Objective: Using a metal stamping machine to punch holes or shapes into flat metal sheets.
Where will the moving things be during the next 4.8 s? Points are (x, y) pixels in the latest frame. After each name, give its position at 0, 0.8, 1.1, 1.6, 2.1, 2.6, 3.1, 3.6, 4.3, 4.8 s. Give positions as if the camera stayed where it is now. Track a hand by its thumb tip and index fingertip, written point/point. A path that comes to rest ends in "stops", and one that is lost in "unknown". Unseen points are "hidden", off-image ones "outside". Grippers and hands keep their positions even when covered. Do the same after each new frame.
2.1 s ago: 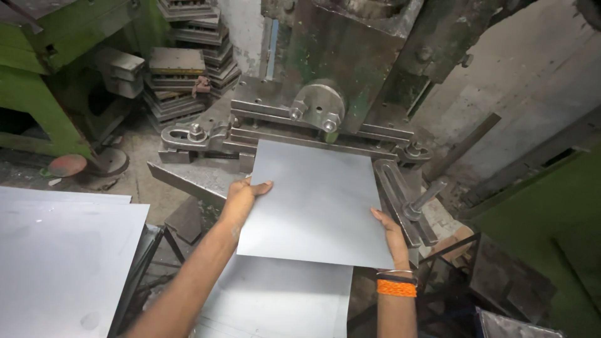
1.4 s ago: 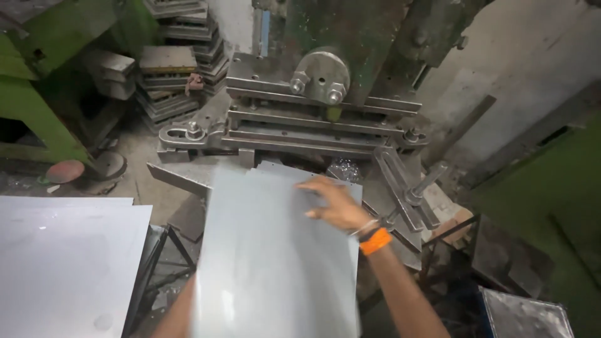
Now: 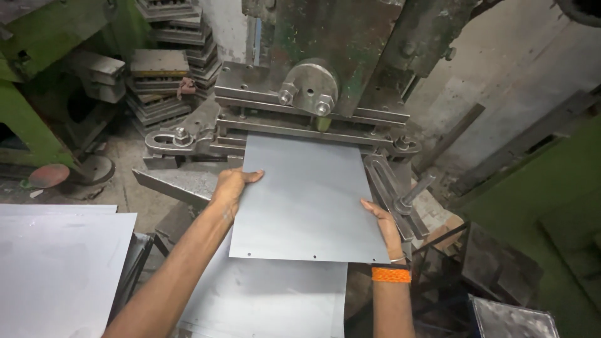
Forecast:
flat grey metal sheet: (306, 194) (306, 197) (302, 203) (278, 291) stops
flat grey metal sheet: (52, 274) (52, 274) (52, 274) (52, 274) (67, 295) (267, 220) (308, 191) (309, 188) (306, 194) (278, 243)
left hand: (261, 176)/(256, 169) (261, 174)/(257, 169) (251, 185)/(255, 180) (53, 219)/(33, 200) (55, 275)/(46, 272) (214, 226)/(216, 207) (266, 183)/(258, 173) (266, 182)/(261, 173) (268, 184)/(258, 172) (204, 243)/(242, 248)
right hand: (369, 204)/(365, 196) (368, 204)/(363, 195) (358, 213)/(350, 210) (229, 271)/(227, 240) (123, 301)/(126, 277) (335, 235)/(342, 219) (364, 205)/(358, 194) (371, 213)/(369, 198) (368, 202)/(362, 197) (333, 231)/(334, 201)

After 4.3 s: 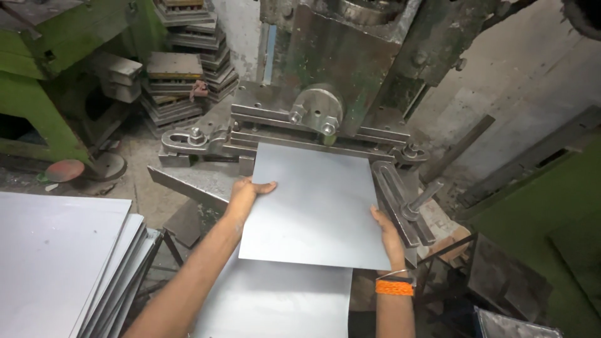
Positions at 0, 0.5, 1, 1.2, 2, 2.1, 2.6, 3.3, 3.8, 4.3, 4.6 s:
flat grey metal sheet: (315, 202) (285, 248) (297, 248) (311, 210) (318, 201) (318, 200) (319, 201) (290, 263) (288, 253) stops
flat grey metal sheet: (52, 263) (52, 263) (52, 263) (52, 263) (52, 263) (52, 263) (52, 263) (52, 263) (52, 263) (52, 263) outside
left hand: (278, 191)/(270, 178) (214, 243)/(250, 250) (238, 252)/(240, 250) (265, 207)/(255, 197) (281, 187)/(269, 177) (282, 186)/(271, 176) (283, 185)/(273, 176) (249, 243)/(215, 216) (202, 226)/(188, 215) (59, 280)/(9, 264) (80, 284)/(41, 272)
right hand: (374, 212)/(369, 207) (339, 240)/(342, 210) (355, 249)/(386, 223) (379, 231)/(384, 220) (383, 219)/(378, 213) (382, 216)/(379, 210) (378, 228)/(373, 213) (347, 282)/(376, 266) (266, 273)/(275, 254) (124, 322)/(136, 303) outside/(110, 316)

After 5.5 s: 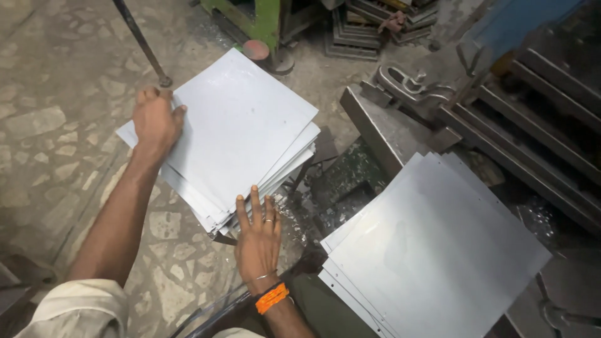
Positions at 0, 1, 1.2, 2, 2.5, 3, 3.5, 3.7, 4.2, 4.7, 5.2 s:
flat grey metal sheet: (230, 131) (232, 128) (233, 127) (220, 128) (221, 129) (224, 125) (238, 152) (237, 161) (362, 213) (521, 219) (507, 213)
left hand: (181, 109)/(170, 98) (206, 111)/(178, 90) (209, 109)/(184, 90) (312, 101)/(309, 99) (306, 98)/(305, 99) (310, 95)/(308, 94) (235, 168)/(213, 139) (231, 169)/(216, 145) (275, 181)/(262, 155) (474, 178)/(464, 154) (469, 172)/(461, 154)
right hand: (249, 234)/(240, 197) (247, 229)/(248, 191) (246, 229)/(249, 190) (244, 230)/(240, 191) (241, 230)/(239, 190) (244, 230)/(239, 191) (261, 207)/(274, 200) (252, 206)/(253, 196) (405, 282)/(406, 263) (565, 281)/(561, 269) (577, 275)/(565, 265)

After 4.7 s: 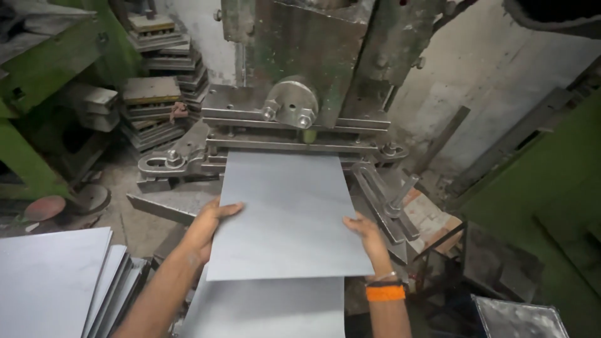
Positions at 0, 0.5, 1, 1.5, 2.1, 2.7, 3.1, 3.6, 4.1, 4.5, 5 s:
flat grey metal sheet: (286, 211) (294, 208) (291, 205) (285, 212) (255, 260) (271, 267) (287, 213) (295, 210) (293, 212) (294, 210) (255, 292)
left hand: (241, 209)/(236, 194) (249, 203)/(244, 193) (247, 202)/(240, 193) (244, 204)/(238, 194) (204, 222)/(236, 218) (217, 270)/(234, 243) (246, 208)/(247, 197) (257, 207)/(248, 193) (257, 207)/(248, 193) (259, 203)/(248, 190) (227, 241)/(189, 205)
right hand: (346, 223)/(346, 216) (363, 209)/(357, 208) (358, 210)/(353, 207) (357, 212)/(354, 209) (330, 249)/(332, 229) (337, 246)/(352, 226) (352, 221)/(349, 208) (364, 215)/(361, 212) (365, 216)/(363, 213) (365, 215)/(363, 211) (324, 282)/(354, 234)

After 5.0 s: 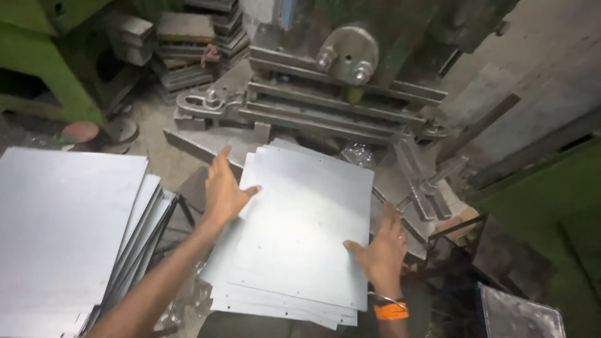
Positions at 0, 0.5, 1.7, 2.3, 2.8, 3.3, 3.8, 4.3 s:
flat grey metal sheet: (64, 230) (64, 230) (328, 168) (333, 166) (332, 164) (323, 185) (287, 236) (331, 181)
left hand: (260, 190)/(227, 147) (82, 190)/(32, 170) (282, 161)/(277, 148) (287, 158)/(280, 144) (287, 157)/(280, 142) (235, 155)/(278, 166) (245, 220)/(244, 225) (274, 170)/(277, 174)
right hand: (348, 247)/(388, 206) (204, 246)/(216, 216) (381, 204)/(376, 191) (387, 197)/(388, 182) (393, 180)/(390, 175) (373, 200)/(378, 188) (291, 191)/(300, 148) (389, 213)/(387, 196)

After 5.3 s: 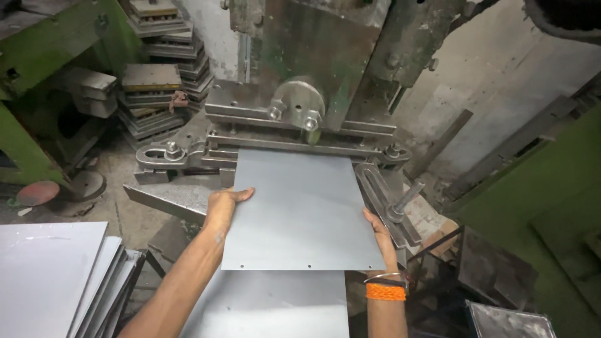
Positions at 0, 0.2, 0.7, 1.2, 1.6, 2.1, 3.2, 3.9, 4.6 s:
flat grey metal sheet: (299, 207) (299, 207) (294, 221) (253, 274) stops
flat grey metal sheet: (42, 280) (42, 280) (42, 280) (42, 280) (42, 280) (4, 329) outside (8, 311) outside
left hand: (255, 198)/(250, 191) (256, 196)/(250, 189) (256, 207)/(253, 199) (225, 256)/(181, 227) (19, 240)/outside (92, 308)/(41, 302) (135, 226)/(127, 212) (124, 221)/(126, 216) outside/(22, 334)
right hand: (366, 217)/(364, 208) (367, 216)/(365, 208) (366, 225)/(365, 218) (296, 270)/(323, 237) outside/(144, 293) outside outside outside outside/(108, 330)

